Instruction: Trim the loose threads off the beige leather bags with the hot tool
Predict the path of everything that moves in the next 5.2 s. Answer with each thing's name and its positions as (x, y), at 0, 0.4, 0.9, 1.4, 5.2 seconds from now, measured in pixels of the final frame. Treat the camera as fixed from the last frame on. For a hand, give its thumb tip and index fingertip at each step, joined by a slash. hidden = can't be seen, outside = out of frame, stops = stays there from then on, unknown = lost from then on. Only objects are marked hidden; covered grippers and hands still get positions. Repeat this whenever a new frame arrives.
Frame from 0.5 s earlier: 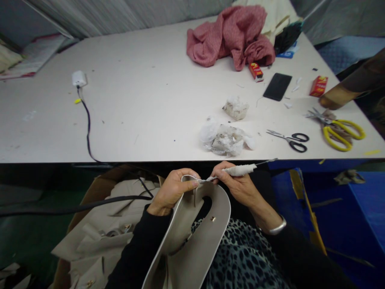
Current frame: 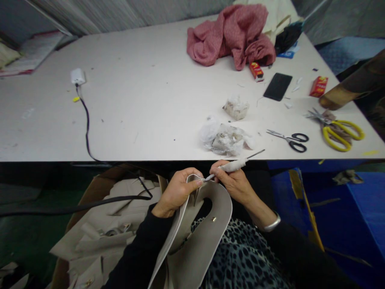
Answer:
white-wrapped metal-tipped hand tool: (232, 166) (234, 166) (255, 172) (213, 212) (228, 247)
beige leather bag: (194, 237) (194, 241) (192, 246) (192, 288) hidden
left hand: (207, 181)/(203, 182) (206, 183)/(204, 183) (206, 189)/(205, 189) (195, 199)/(198, 202) unknown
right hand: (212, 168)/(211, 174) (215, 166)/(212, 174) (234, 164)/(226, 167) (193, 218)/(201, 207) (204, 252)/(210, 213)

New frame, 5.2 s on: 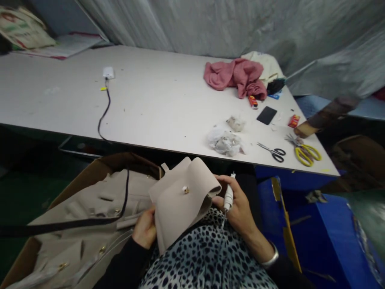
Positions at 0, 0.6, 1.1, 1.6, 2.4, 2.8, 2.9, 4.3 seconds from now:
white-wrapped metal-tipped hand tool: (229, 198) (232, 190) (234, 197) (225, 197) (218, 164) (264, 161) (263, 159) (251, 141)
beige leather bag: (182, 201) (181, 193) (186, 193) (195, 191) (188, 189) (157, 182) (153, 182) (205, 202)
right hand: (211, 200)/(217, 179) (217, 186)/(229, 174) (221, 180)/(225, 174) (213, 178)/(214, 173) (205, 151)/(205, 152) (254, 147)/(244, 145) (251, 145)/(244, 145) (239, 136)/(237, 141)

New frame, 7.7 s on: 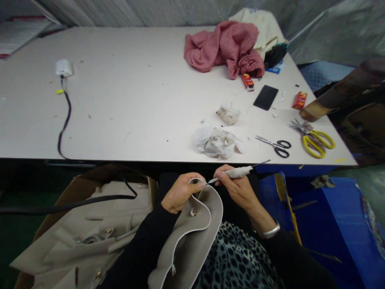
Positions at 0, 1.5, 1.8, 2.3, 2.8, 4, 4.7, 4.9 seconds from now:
white-wrapped metal-tipped hand tool: (238, 173) (245, 151) (255, 151) (236, 161) (234, 160) (234, 158) (247, 154) (247, 150)
beige leather bag: (188, 237) (200, 200) (201, 195) (201, 194) (200, 192) (201, 192) (199, 195) (199, 198)
small white squeeze bottle: (239, 147) (240, 144) (249, 140) (230, 146) (228, 146) (228, 145) (236, 143) (238, 143)
left hand: (209, 185)/(204, 186) (205, 174)/(200, 178) (207, 171)/(202, 176) stops
right hand: (217, 172)/(215, 178) (237, 149)/(238, 143) (245, 146)/(247, 141) (230, 154)/(230, 145) (229, 153)/(228, 146) (230, 152)/(228, 143) (242, 145)/(242, 144) (244, 142)/(242, 141)

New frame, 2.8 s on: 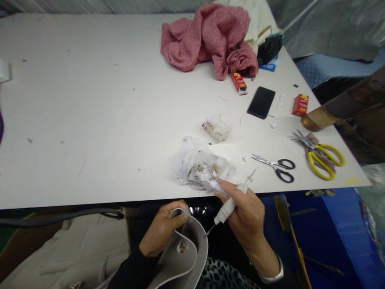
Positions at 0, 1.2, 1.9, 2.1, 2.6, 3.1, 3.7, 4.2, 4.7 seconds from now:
white-wrapped metal-tipped hand tool: (227, 209) (227, 207) (245, 193) (244, 182) (259, 223) (248, 212) (244, 213) (276, 241) (262, 262)
beige leather bag: (183, 254) (184, 254) (181, 258) (181, 264) (176, 288) outside outside outside outside
small white squeeze bottle: (218, 187) (218, 186) (229, 176) (231, 172) hidden hidden hidden hidden hidden
left hand: (191, 215)/(187, 216) (190, 215)/(186, 216) (190, 213)/(185, 214) (192, 216)/(188, 218) (192, 228)/(187, 229) (188, 238)/(185, 238) (190, 245)/(189, 242) (134, 240)/(135, 231) unknown
right hand: (220, 193)/(218, 186) (221, 192)/(217, 185) (237, 179)/(237, 176) (240, 172)/(237, 168) (230, 202)/(227, 196) (222, 196)/(222, 189) (219, 199)/(219, 190) (258, 215)/(253, 200) (240, 248)/(236, 222)

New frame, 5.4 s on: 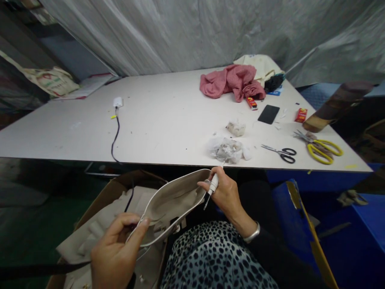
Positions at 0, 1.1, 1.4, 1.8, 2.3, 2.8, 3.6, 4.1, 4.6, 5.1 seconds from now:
white-wrapped metal-tipped hand tool: (213, 185) (221, 191) (225, 190) (223, 179) (257, 162) (252, 158) (249, 163) (245, 161) (256, 154) (247, 154)
beige leather bag: (173, 206) (181, 221) (181, 222) (184, 209) (199, 204) (208, 205) (211, 212) (216, 213) (211, 205) (207, 205)
left hand: (147, 221)/(140, 224) (176, 210)/(183, 186) (196, 189)/(209, 167) (211, 177)/(214, 174) (214, 173)/(211, 175) (217, 174)/(216, 177) (224, 181)/(224, 181) (228, 182)/(227, 185) (222, 172)/(218, 176) (218, 170)/(214, 174)
right hand: (200, 183)/(210, 179) (207, 187)/(214, 180) (210, 187)/(216, 182) (212, 173)/(216, 168) (242, 151)/(241, 150) (238, 150)/(238, 152) (234, 162)/(233, 169) (232, 164)/(235, 173) (243, 148)/(241, 150) (234, 149)/(233, 148)

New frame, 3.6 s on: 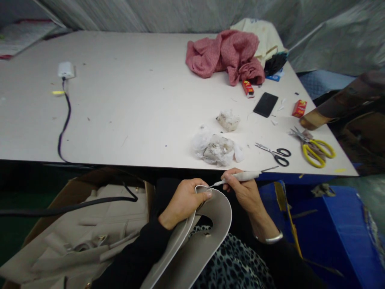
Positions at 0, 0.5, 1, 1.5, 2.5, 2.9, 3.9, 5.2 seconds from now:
white-wrapped metal-tipped hand tool: (244, 176) (238, 172) (253, 163) (241, 163) (239, 175) (238, 178) (237, 208) hidden
beige leather bag: (192, 239) (200, 241) (193, 234) (187, 236) (191, 245) (190, 245) (187, 272) hidden
left hand: (211, 195)/(211, 194) (216, 198)/(214, 199) (209, 187)/(204, 188) (204, 186)/(199, 186) (209, 189)/(204, 189) (209, 190)/(204, 189) (209, 207)/(206, 205) (141, 186)/(143, 186)
right hand: (225, 174)/(222, 180) (222, 175)/(225, 186) (238, 155)/(234, 156) (225, 155)/(224, 154) (219, 175)/(217, 180) (221, 177)/(218, 185) (220, 197)/(218, 194) unknown

